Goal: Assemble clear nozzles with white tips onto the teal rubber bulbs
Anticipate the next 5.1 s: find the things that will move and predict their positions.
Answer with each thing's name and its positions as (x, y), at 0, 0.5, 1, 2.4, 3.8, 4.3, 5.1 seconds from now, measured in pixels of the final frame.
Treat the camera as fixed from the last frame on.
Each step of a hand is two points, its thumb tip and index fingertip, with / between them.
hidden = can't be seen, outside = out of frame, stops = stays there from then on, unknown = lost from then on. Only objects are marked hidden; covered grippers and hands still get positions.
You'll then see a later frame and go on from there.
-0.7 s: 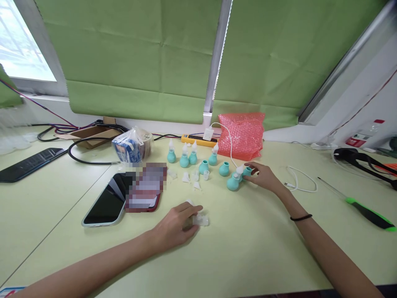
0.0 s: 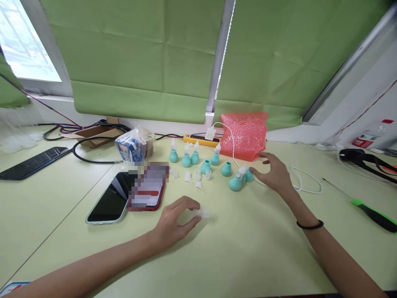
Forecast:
clear plastic nozzle: (202, 214) (209, 226) (208, 227) (206, 222) (204, 225) (204, 229) (204, 229)
left hand: (197, 216)/(201, 212) (201, 229)/(203, 233) (205, 235)/(212, 219) (205, 219)/(206, 222) (203, 215)/(202, 228) (206, 220)/(202, 227) (204, 227)/(203, 229)
right hand: (251, 167)/(258, 153) (209, 237)/(208, 220) (212, 233)/(211, 224) (206, 227)/(204, 225) (204, 227)/(209, 235) (202, 234)/(208, 237) (202, 236)/(207, 234)

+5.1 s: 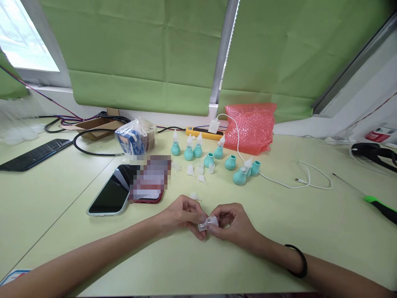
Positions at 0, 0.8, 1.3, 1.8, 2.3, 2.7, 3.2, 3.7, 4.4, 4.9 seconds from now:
clear plastic nozzle: (208, 223) (209, 219) (209, 217) (209, 216) (208, 214) (203, 208) stops
teal rubber bulb: (256, 168) (256, 168) (256, 168) (256, 168) (256, 168) (255, 166) (257, 168) (287, 145) (225, 203) (223, 213)
left hand: (207, 221)/(206, 223) (208, 223)/(212, 213) (207, 218)/(214, 215) (209, 215)/(214, 210) (209, 219)/(213, 210) (203, 203)/(208, 201) (207, 210)/(205, 204) (208, 216)/(208, 208) (205, 213)/(203, 209) (208, 210)/(205, 211)
right hand: (205, 230)/(210, 228) (209, 225)/(207, 222) (210, 223)/(208, 219) (210, 219)/(209, 217) (246, 184)/(246, 181) (250, 169)/(251, 159) (256, 172)/(254, 160) (277, 151)/(302, 140) (224, 208)/(216, 199) (221, 216)/(216, 213)

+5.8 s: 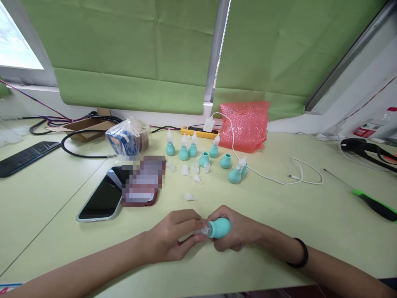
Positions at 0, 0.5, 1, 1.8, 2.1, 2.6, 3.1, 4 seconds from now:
clear plastic nozzle: (205, 229) (198, 212) (199, 211) (205, 203) (204, 203) (204, 209) (205, 211) (209, 198)
teal rubber bulb: (220, 228) (216, 210) (214, 211) (220, 207) (219, 207) (221, 212) (222, 210) (226, 203)
white nozzle tip: (189, 197) (189, 197) (189, 197) (187, 195) (195, 199) (195, 206) (196, 211) (200, 195)
left hand: (202, 238)/(211, 232) (197, 218)/(202, 213) (195, 216)/(202, 210) (188, 197)/(194, 190) (193, 200)/(194, 196) (195, 210)/(196, 209) (196, 215)/(196, 219) (192, 195)/(194, 182)
right hand: (218, 249)/(216, 237) (207, 218)/(203, 207) (212, 208)/(202, 205) (214, 213)/(212, 203) (208, 211)/(209, 203) (208, 217)/(206, 206) (209, 220)/(208, 212) (213, 204)/(210, 197)

